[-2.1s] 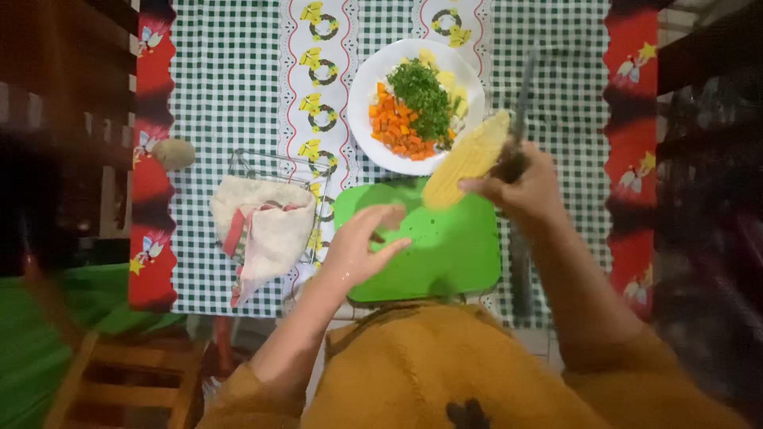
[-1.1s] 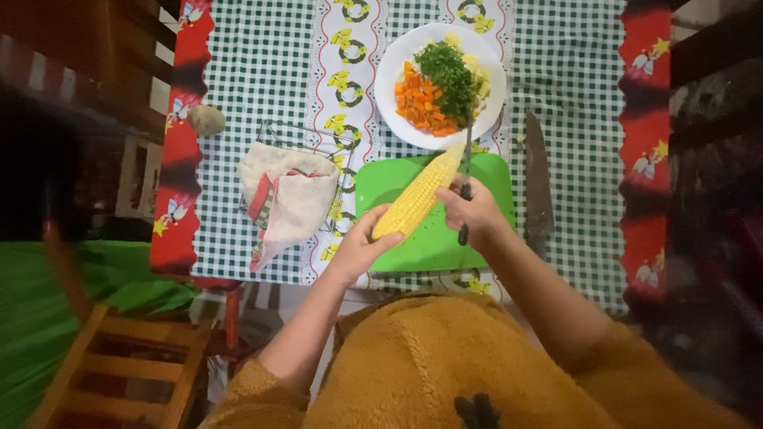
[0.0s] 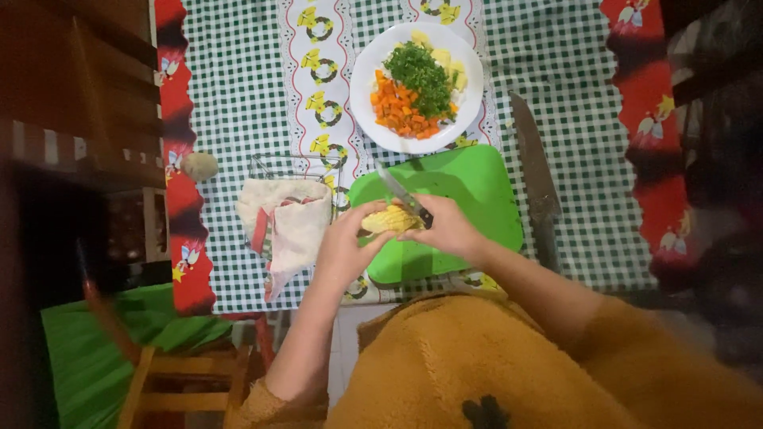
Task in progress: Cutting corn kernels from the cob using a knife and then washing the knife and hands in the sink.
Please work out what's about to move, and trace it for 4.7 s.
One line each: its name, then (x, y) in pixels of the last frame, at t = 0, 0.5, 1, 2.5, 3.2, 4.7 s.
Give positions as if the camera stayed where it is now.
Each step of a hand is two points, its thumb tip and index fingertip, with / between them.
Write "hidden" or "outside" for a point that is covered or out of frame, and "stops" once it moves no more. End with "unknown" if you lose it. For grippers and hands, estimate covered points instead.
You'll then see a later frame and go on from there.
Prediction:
yellow corn cob: (391, 219) (408, 216) (421, 215) (419, 206) (420, 210) (420, 214)
small black-handled knife: (403, 194) (420, 227) (426, 234) (411, 197) (417, 204) (421, 206)
left hand: (391, 233)/(381, 204) (415, 236)/(390, 222) (425, 240)/(405, 234) (412, 220)/(401, 221) (410, 219)/(407, 227) (425, 231)/(406, 226)
right hand: (399, 240)/(397, 201) (434, 254)/(443, 250) (455, 269)/(459, 265) (436, 230)/(437, 226) (441, 238)/(443, 235) (454, 249)/(451, 239)

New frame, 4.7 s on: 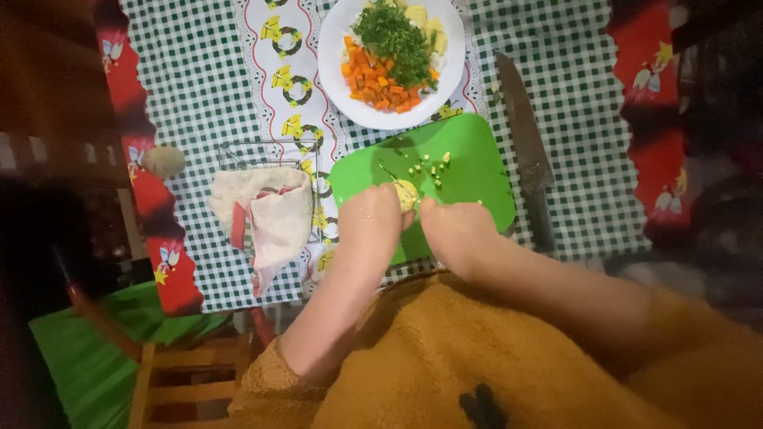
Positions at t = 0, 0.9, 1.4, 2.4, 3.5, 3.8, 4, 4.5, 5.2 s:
yellow corn cob: (403, 197) (396, 199) (395, 202) (399, 207) (401, 211) (406, 212) (404, 214) (404, 214) (397, 215)
small black-handled knife: (403, 188) (401, 190) (399, 184) (409, 199) (413, 204) (412, 201) (415, 204) (415, 205) (411, 196)
left hand: (409, 214)/(389, 211) (402, 219)/(378, 214) (404, 220)/(378, 213) (407, 224)/(378, 219) (407, 229)/(383, 223) (412, 231)/(386, 226) (411, 230)/(385, 225) (413, 232)/(388, 226) (402, 236)/(376, 226)
right hand: (441, 231)/(437, 220) (430, 223)/(432, 216) (430, 220)/(427, 211) (443, 242)/(440, 229) (447, 241)/(446, 231) (437, 230)/(438, 222) (446, 241)/(447, 233) (441, 232)/(442, 230) (433, 224)/(434, 217)

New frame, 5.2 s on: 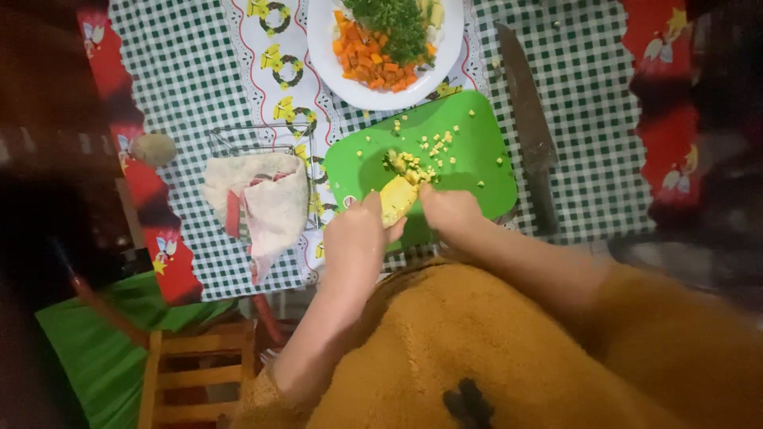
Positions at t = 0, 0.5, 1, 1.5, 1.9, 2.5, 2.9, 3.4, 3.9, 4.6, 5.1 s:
yellow corn cob: (396, 200) (390, 204) (404, 204) (408, 203) (409, 198) (412, 194) (411, 196) (408, 200) (408, 200) (409, 196) (394, 194)
small black-handled knife: (411, 180) (422, 190) (414, 224) (416, 226) (403, 205) (408, 198) (417, 213) (415, 208) (416, 204) (416, 198) (406, 193)
left hand: (401, 222)/(374, 213) (393, 226)/(371, 208) (415, 227)/(386, 226) (421, 232)/(392, 230) (402, 218)/(396, 225) (406, 211)/(398, 216) (416, 224)/(399, 224) (420, 227)/(398, 224) (418, 225)/(395, 224) (415, 218)/(390, 215) (403, 212)/(373, 204)
right hand: (434, 209)/(435, 201) (453, 234)/(447, 215) (437, 258)/(442, 247) (451, 263)/(450, 256) (438, 242)/(439, 239) (438, 234)/(439, 228) (447, 247)/(446, 242) (445, 242)/(445, 235) (446, 239)/(445, 232) (449, 235)/(451, 228) (441, 232)/(439, 221)

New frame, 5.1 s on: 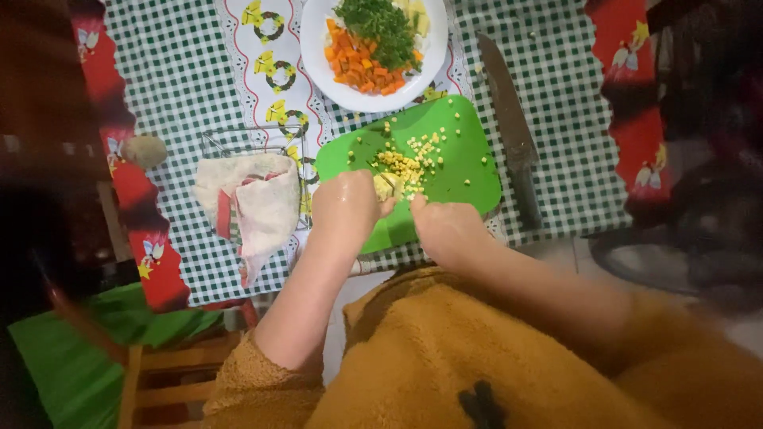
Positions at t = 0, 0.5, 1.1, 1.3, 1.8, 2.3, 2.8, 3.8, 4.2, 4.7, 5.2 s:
small black-handled knife: (396, 188) (401, 187) (393, 180) (377, 173) (386, 175) (392, 176) (394, 175) (415, 182) (396, 194) (394, 178) (393, 190)
left hand: (393, 205)/(364, 198) (393, 203)/(369, 196) (391, 202)/(365, 196) (394, 206)/(367, 195) (395, 205)/(370, 197) (395, 207)/(373, 198) (393, 208)/(370, 201) (378, 210)/(359, 192) (379, 209)/(369, 203) (382, 199)/(379, 200) (383, 212)/(362, 206)
right hand: (430, 225)/(428, 215) (432, 225)/(431, 218) (428, 211)/(426, 203) (415, 199)/(415, 194) (419, 197)/(419, 191) (421, 195)/(420, 190) (416, 191)/(420, 194) (442, 201)/(441, 196) (432, 230)/(437, 223) (421, 204)/(418, 197) (430, 218)/(427, 210)

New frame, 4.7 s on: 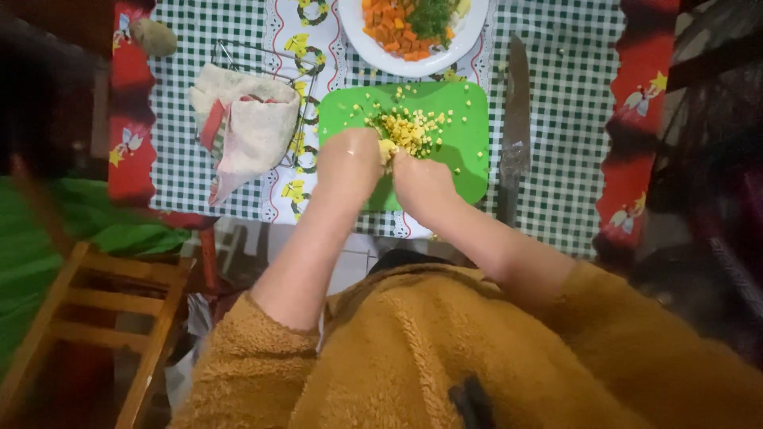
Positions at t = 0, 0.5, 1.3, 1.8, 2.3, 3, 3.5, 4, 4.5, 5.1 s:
yellow corn cob: (386, 150) (369, 153) (377, 151) (371, 154) (368, 155) (365, 160) (374, 152) (368, 150) (369, 154) (370, 155)
small black-handled knife: (389, 141) (384, 151) (383, 143) (384, 144) (391, 150) (400, 160) (382, 153) (362, 150) (372, 152) (377, 150)
left hand: (371, 155)/(368, 155) (368, 168)/(350, 155) (374, 160)/(361, 153) (370, 167)/(351, 155) (369, 170)/(347, 158) (368, 186)/(347, 144) (362, 162)/(352, 146) (358, 155)/(343, 147) (361, 163)/(344, 154) (370, 163)/(350, 158)
right hand: (407, 174)/(406, 167) (411, 189)/(410, 181) (404, 173)/(406, 168) (404, 175)/(408, 174) (406, 179)/(407, 176) (420, 191)/(424, 190) (407, 201)/(414, 194) (390, 194)/(391, 182) (398, 195)/(399, 190) (394, 180)/(397, 177)

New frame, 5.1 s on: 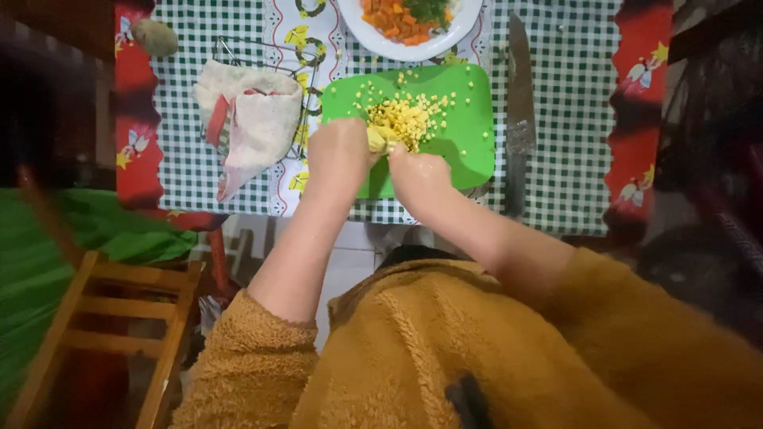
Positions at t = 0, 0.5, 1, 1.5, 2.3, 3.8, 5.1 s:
left hand: (377, 149)/(357, 144) (378, 147)/(358, 143) (377, 148)/(357, 143) (376, 151)/(355, 138) (370, 153)/(345, 139) (359, 124)/(356, 130) (378, 147)/(360, 138)

